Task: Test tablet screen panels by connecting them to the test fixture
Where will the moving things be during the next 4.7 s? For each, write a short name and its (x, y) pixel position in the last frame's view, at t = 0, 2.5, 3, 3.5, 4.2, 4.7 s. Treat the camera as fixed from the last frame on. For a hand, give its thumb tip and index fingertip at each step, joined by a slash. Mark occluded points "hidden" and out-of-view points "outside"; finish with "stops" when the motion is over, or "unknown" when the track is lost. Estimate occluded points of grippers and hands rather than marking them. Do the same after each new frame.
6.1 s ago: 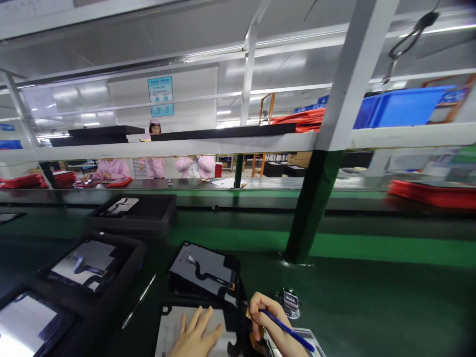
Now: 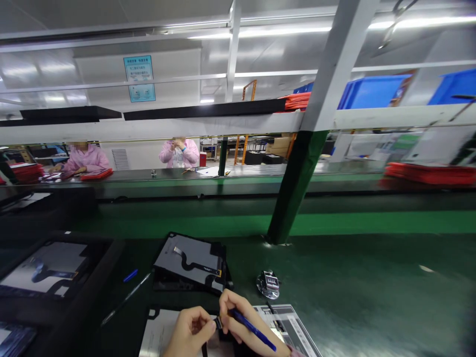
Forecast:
tablet screen panel: (178, 337) hidden hidden outside outside (157, 356)
blue pen: (254, 330) (276, 345) (299, 338) (283, 332) (269, 338) (248, 352)
right hand: (218, 317)/(225, 317) (253, 313)/(248, 300) (277, 311)/(281, 317) (272, 311)/(264, 307) (252, 309)/(261, 316) (229, 335)/(241, 342)

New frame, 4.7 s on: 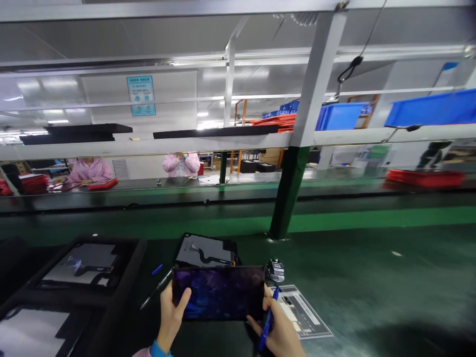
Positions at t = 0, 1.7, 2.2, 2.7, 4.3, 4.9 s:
tablet screen panel: (219, 294) (218, 267) (213, 272) (206, 272) (211, 276) (212, 275)
blue pen: (269, 319) hidden (266, 276) (256, 274) (261, 269) (272, 270)
left hand: (188, 284)/(188, 278) (182, 291)/(182, 293) (184, 285)/(181, 275) (182, 283)/(172, 271) unknown

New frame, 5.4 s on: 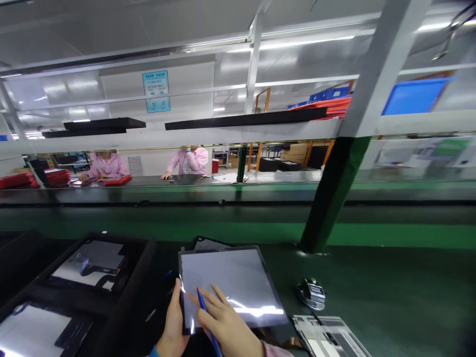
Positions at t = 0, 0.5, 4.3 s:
tablet screen panel: (229, 288) (217, 280) outside
blue pen: (209, 322) (286, 302) hidden
left hand: (182, 278)/(197, 274) (174, 275)/(187, 272) outside/(199, 348)
right hand: (209, 309)/(202, 320) (263, 279)/(276, 288) unknown

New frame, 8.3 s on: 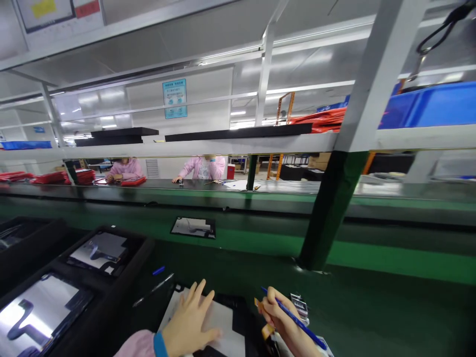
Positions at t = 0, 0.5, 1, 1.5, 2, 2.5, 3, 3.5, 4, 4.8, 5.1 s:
tablet screen panel: (205, 327) (204, 320) (202, 311) stops
blue pen: (295, 318) (277, 322) (264, 315) (262, 323) (259, 324) (256, 323) stops
orange flex test cable: (265, 319) (251, 321) (242, 309) (237, 315) (236, 314) stops
right hand: (263, 298)/(276, 310) (247, 303)/(261, 313) (241, 300)/(255, 310) (237, 304)/(250, 314) (234, 305)/(249, 314) (233, 306)/(248, 316) (232, 305)/(248, 316) (231, 304)/(250, 316) (230, 305)/(250, 317) (233, 310)/(248, 322) (232, 310)/(249, 326)

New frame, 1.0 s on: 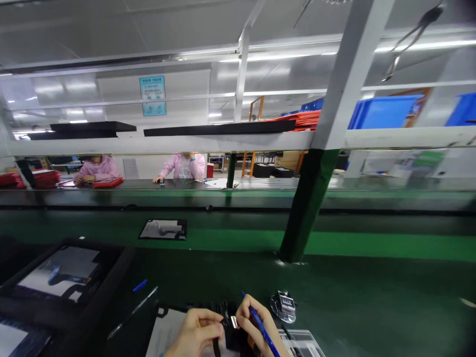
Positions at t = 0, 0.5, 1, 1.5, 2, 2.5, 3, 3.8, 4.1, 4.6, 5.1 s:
blue pen: (260, 326) (259, 337) (255, 337) (252, 336) (251, 335) (250, 335) (250, 336) (248, 336) (249, 337) (252, 339) (253, 339)
orange flex test cable: (236, 322) (231, 330) (229, 329) (228, 328) (228, 329) (227, 327) (227, 329) (226, 330) (226, 330) (228, 333) (231, 328)
left hand: (223, 324)/(217, 315) (227, 332)/(222, 331) (225, 331)/(223, 331) (225, 327)/(222, 331) (224, 328)/(222, 332) (226, 325)/(221, 332) (230, 327)/(222, 333) (227, 327)/(217, 332) (226, 325)/(217, 332) (231, 332)/(219, 337) (229, 329)/(220, 337)
right hand: (235, 313)/(249, 321) (232, 319)/(244, 326) (227, 319)/(243, 327) (226, 321)/(243, 330) (225, 320)/(243, 329) (225, 319)/(244, 329) (224, 320)/(244, 330) (226, 324)/(243, 336) (225, 325)/(244, 342) (227, 329)/(248, 341) (227, 324)/(247, 338)

